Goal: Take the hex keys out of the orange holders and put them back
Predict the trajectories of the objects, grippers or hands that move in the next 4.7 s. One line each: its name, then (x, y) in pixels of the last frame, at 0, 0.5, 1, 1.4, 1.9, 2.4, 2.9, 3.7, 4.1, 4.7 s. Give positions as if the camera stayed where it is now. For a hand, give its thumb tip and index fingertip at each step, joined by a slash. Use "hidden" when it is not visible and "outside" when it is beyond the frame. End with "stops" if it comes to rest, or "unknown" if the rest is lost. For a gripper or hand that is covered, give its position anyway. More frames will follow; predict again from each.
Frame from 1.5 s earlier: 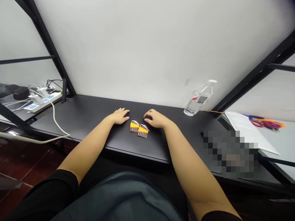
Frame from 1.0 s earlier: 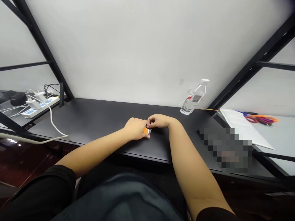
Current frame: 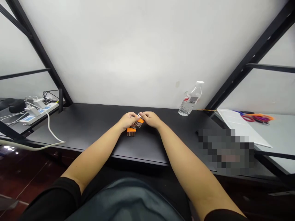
orange hex key holder: (140, 122) (142, 121) (137, 117) (138, 118) (137, 118) (137, 119) (137, 117) (149, 148) stops
left hand: (142, 116)/(137, 118) (143, 118)/(139, 120) (138, 114)/(135, 116) (138, 115)/(135, 116) (139, 115)/(135, 116) (139, 116)/(136, 117) (138, 115)/(135, 116) (153, 145)/(151, 142) (139, 120)/(137, 122) (130, 118)/(130, 119)
right hand: (139, 113)/(144, 120) (144, 109)/(146, 117) (145, 114)/(147, 120) (143, 117)/(147, 120) (141, 115)/(141, 119) (148, 110)/(148, 114) (146, 122)/(151, 126) (135, 122)/(145, 123) (140, 121)/(145, 121) (144, 124)/(147, 122)

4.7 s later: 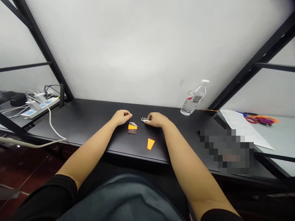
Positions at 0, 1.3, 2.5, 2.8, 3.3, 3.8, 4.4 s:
orange hex key holder: (133, 127) (133, 121) (123, 107) (123, 108) (124, 109) (128, 113) (130, 116)
bunch of silver hex keys: (133, 129) (134, 119) (132, 130) (133, 131) (130, 123) (133, 122) (133, 122)
left hand: (132, 115)/(131, 117) (136, 124)/(135, 124) (126, 107)/(126, 108) (126, 108)/(127, 109) (127, 109)/(127, 111) (132, 114)/(132, 115) (133, 116)/(133, 117)
right hand: (146, 122)/(148, 120) (137, 119)/(137, 121) (130, 123)/(135, 128) (128, 124)/(138, 128) (133, 125)/(132, 123) (134, 112)/(133, 114) (143, 105)/(143, 109)

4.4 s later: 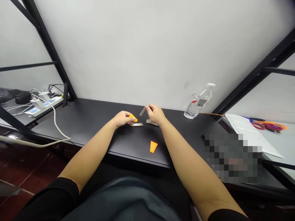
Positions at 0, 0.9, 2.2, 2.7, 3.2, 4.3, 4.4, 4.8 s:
orange hex key holder: (133, 117) (130, 112) (133, 138) stops
bunch of silver hex keys: (151, 123) hidden hidden hidden (150, 117) (152, 123) (153, 123) (149, 123)
left hand: (136, 118)/(136, 119) (133, 112)/(133, 114) (132, 139)/(134, 135) unknown
right hand: (146, 106)/(146, 111) (133, 116)/(141, 117) (139, 128)/(135, 124) (138, 128)/(134, 124) (146, 120)/(142, 117) (158, 120)/(155, 120) (157, 120)/(155, 120) (151, 126)/(149, 124)

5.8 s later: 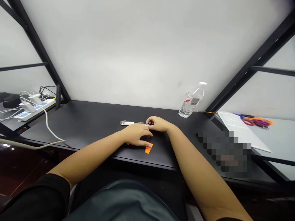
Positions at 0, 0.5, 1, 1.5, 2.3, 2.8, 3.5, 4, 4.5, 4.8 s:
orange hex key holder: (148, 148) (141, 132) (134, 118) (135, 118) (133, 116) (131, 113) (133, 116) (134, 116) stops
left hand: (150, 146)/(152, 137) (144, 138)/(145, 131) (138, 119)/(135, 118) (139, 120)/(136, 118) (137, 117)/(135, 115) (134, 114)/(132, 114) (135, 117)/(135, 114) (137, 118)/(137, 114) stops
right hand: (146, 127)/(147, 125) (147, 126)/(147, 125) (144, 115)/(144, 114) (143, 116)/(144, 114) (141, 115)/(137, 112) (146, 127)/(146, 125) (146, 117)/(146, 116) (144, 113)/(143, 112) stops

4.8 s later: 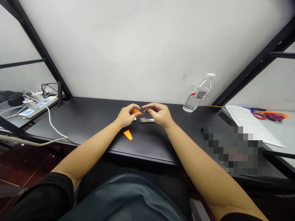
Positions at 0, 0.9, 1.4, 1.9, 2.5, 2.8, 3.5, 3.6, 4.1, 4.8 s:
left hand: (140, 113)/(140, 109) (138, 109)/(137, 106) (137, 108)/(135, 109) (140, 113)/(139, 112) (141, 115)/(141, 113) stops
right hand: (145, 108)/(144, 108) (142, 114)/(137, 109) (147, 123)/(148, 120) (147, 120)/(149, 120) (147, 108)/(148, 108) (147, 109)/(148, 109) (143, 115)/(144, 116) (142, 117)/(143, 116) (147, 125)/(150, 123) (147, 110)/(144, 109)

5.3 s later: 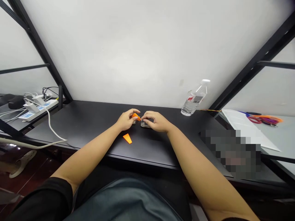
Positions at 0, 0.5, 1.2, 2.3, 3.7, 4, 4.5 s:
silver hex key: hidden hidden hidden hidden (145, 128) (143, 115) (143, 115)
right hand: (144, 119)/(140, 120) (144, 117)/(141, 118) (145, 113)/(144, 112) (144, 112)/(143, 113) (147, 127)/(151, 127) (147, 113)/(146, 113) (146, 114)/(144, 114)

